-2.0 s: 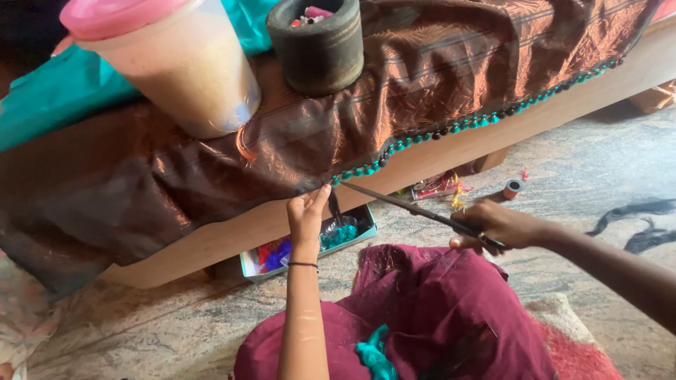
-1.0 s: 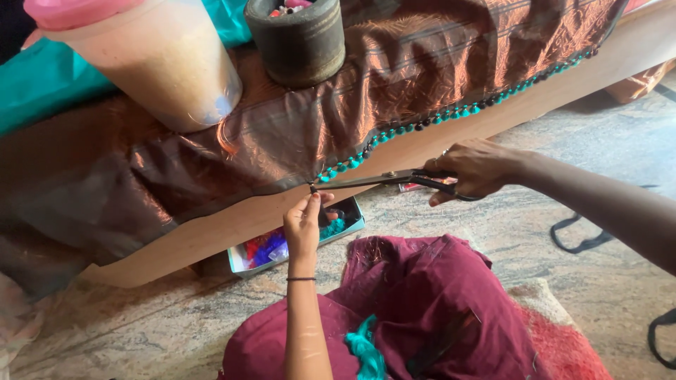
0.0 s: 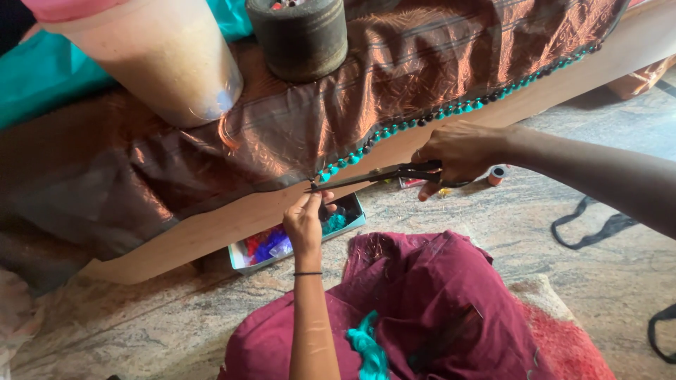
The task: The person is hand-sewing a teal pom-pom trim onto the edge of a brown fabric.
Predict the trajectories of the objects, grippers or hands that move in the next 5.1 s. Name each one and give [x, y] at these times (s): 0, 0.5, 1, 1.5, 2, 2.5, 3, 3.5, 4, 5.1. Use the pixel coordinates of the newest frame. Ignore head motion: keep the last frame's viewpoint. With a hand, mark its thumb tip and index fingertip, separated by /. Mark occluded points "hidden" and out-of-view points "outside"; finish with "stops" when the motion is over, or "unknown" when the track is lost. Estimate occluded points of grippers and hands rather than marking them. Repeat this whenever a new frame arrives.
large black-handled scissors: [393, 174] [401, 179] [459, 341] hidden hidden hidden hidden hidden hidden hidden
brown fabric with teal tassel trim: [298, 129] [293, 121] [293, 121] [293, 121] [293, 121] [293, 121] [297, 119] [303, 116] stops
dark thread bundle on a needle: [322, 210] [326, 212] [320, 208] [335, 215] [419, 249] [418, 240] stops
left hand: [315, 191]/[327, 190] [317, 194]/[328, 196] [315, 200]/[327, 200] [323, 210]/[331, 208] [314, 202]/[312, 205] [315, 185]/[312, 186] [312, 164]/[314, 164] [318, 167]/[318, 165] [320, 161]/[318, 158] [331, 159]/[335, 160]
right hand: [423, 202]/[437, 173] [425, 208]/[442, 188] [502, 374]/[495, 362] [355, 247]/[360, 249] [464, 299]/[480, 286] [431, 241]/[434, 234] [362, 210]/[365, 208] [341, 156]/[338, 152] [332, 154]/[343, 147] [437, 97]/[431, 102]

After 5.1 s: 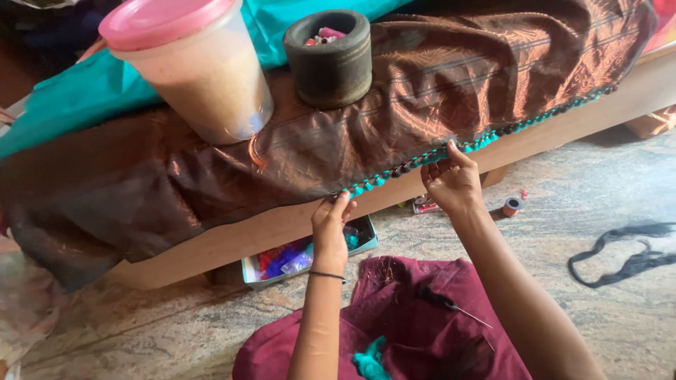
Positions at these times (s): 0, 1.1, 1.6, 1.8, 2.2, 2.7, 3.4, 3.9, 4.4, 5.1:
left hand: [345, 194]/[348, 194] [337, 180]/[354, 170] [349, 180]/[364, 180] [355, 191]/[362, 186] [360, 198]/[367, 197] [359, 179]/[363, 179] [365, 185]/[371, 184] [373, 182]/[376, 179] [389, 185]/[393, 185] [352, 197]/[362, 188]
right hand: [454, 141]/[448, 146] [454, 133]/[448, 145] [445, 145]/[442, 153] [440, 177]/[432, 177] [453, 193]/[449, 193] [450, 204]/[445, 205] [504, 127]/[484, 132] [551, 118]/[542, 124] [579, 112]/[575, 118] [565, 126]/[559, 124]

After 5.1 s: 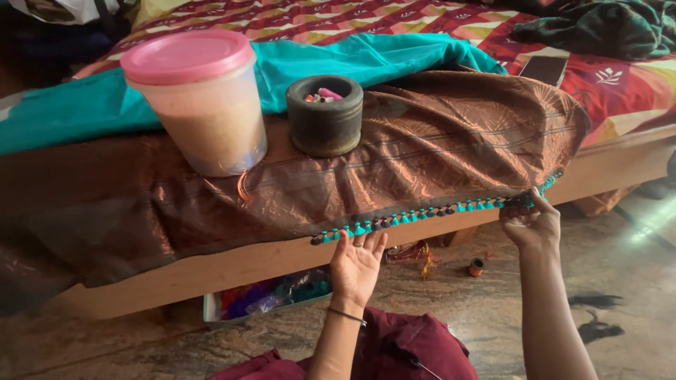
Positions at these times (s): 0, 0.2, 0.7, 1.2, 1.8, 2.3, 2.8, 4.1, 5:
brown fabric with teal tassel trim: [320, 190] [318, 191] [322, 190] [325, 190] [325, 190] [321, 190] [317, 190] [309, 187] [304, 186]
dark thread bundle on a needle: [405, 357] [405, 357] [405, 357] [405, 357] [405, 357] [405, 357] [405, 357] [405, 357] [416, 347]
left hand: [343, 233]/[353, 226] [320, 242]/[326, 243] [325, 234]/[334, 232] [320, 238]/[323, 236] [308, 228]/[333, 217] [359, 231]/[358, 245] [371, 227]/[376, 228] [387, 236]/[395, 235] [282, 316]/[288, 314]
right hand: [536, 190]/[531, 187] [533, 189]/[530, 187] [537, 189]/[534, 190] [542, 187]/[537, 188] [544, 186]/[539, 187] [547, 186]/[542, 186] [542, 187]/[535, 188] [545, 186]/[542, 188] outside/[438, 376]

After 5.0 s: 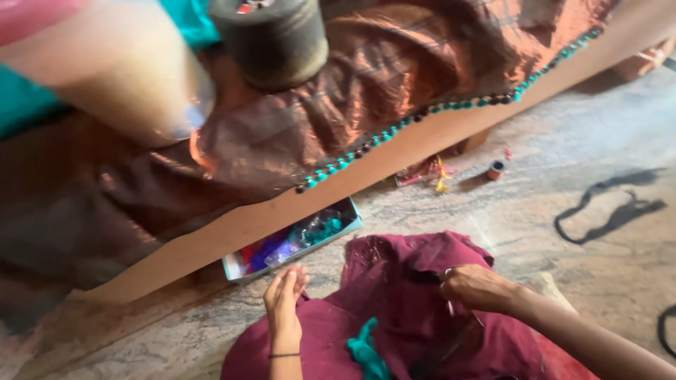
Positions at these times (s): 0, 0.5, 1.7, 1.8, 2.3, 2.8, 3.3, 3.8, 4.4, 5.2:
brown fabric with teal tassel trim: [280, 134] [292, 125] [293, 131] [294, 132] [295, 131] [297, 130] [300, 130] [292, 126] [281, 117] [282, 123]
dark thread bundle on a needle: [431, 278] [332, 218] [308, 217] [305, 218] [303, 214] [289, 204] [291, 206] [294, 208] [301, 195] [284, 164]
left hand: [290, 274]/[297, 270] [281, 192]/[286, 193] [283, 195]/[291, 200] [284, 197]/[293, 198] [287, 193]/[292, 195] [275, 186]/[290, 194] [278, 174]/[287, 169] [283, 197]/[274, 197] [293, 177]/[297, 169] [293, 184]/[295, 177]
right hand: [455, 304]/[458, 298] [332, 213]/[327, 202] [305, 201]/[304, 200] [301, 202]/[300, 199] [301, 199]/[297, 192] [292, 196]/[289, 189] [294, 199]/[292, 200] [299, 191]/[297, 189] [291, 158]/[289, 155] [276, 120]/[277, 115]

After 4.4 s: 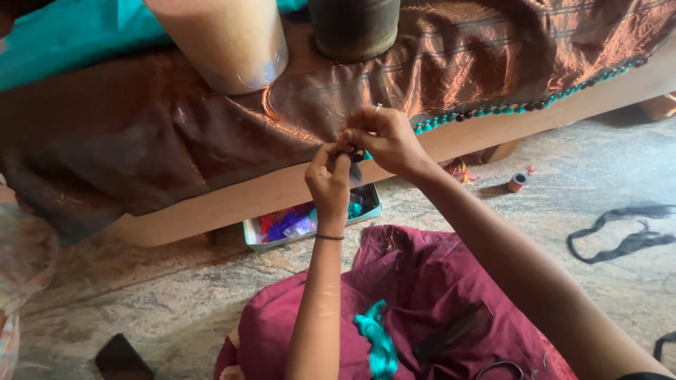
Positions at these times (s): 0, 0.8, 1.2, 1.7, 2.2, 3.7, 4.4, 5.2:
dark thread bundle on a needle: [354, 169] [345, 136] [346, 165] [335, 171] [345, 175] [340, 176] [347, 176] [346, 176]
dark brown comb: [452, 334] [452, 334] [452, 334] [452, 334] [452, 334] [432, 337] [427, 139] [418, 189]
left hand: [344, 153]/[349, 147] [344, 160]/[346, 154] [339, 164]/[328, 173] [332, 169]/[317, 179] [331, 175]/[323, 158] [332, 159]/[338, 166] [339, 162]/[346, 164] [341, 163]/[347, 172]
right hand: [348, 134]/[347, 131] [348, 94]/[348, 89] [366, 153]/[364, 148] [355, 191]/[353, 192] [342, 168]/[338, 173] [445, 343]/[446, 326] [390, 171]/[367, 157] [397, 185]/[388, 176]

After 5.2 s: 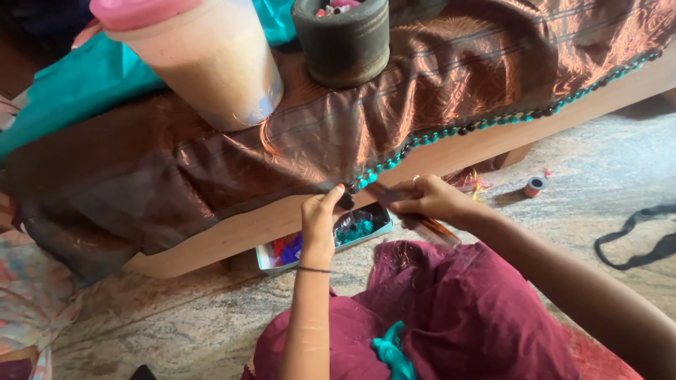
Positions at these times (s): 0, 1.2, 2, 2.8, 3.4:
dark brown comb: [412, 213] [445, 334] hidden hidden hidden
left hand: [339, 188]/[346, 196] [343, 206]/[349, 204] [341, 203]/[348, 202] stops
right hand: [395, 206]/[387, 197] [369, 218]/[363, 219] [344, 212]/[337, 217] [274, 157]/[259, 140] [337, 183]/[339, 181]

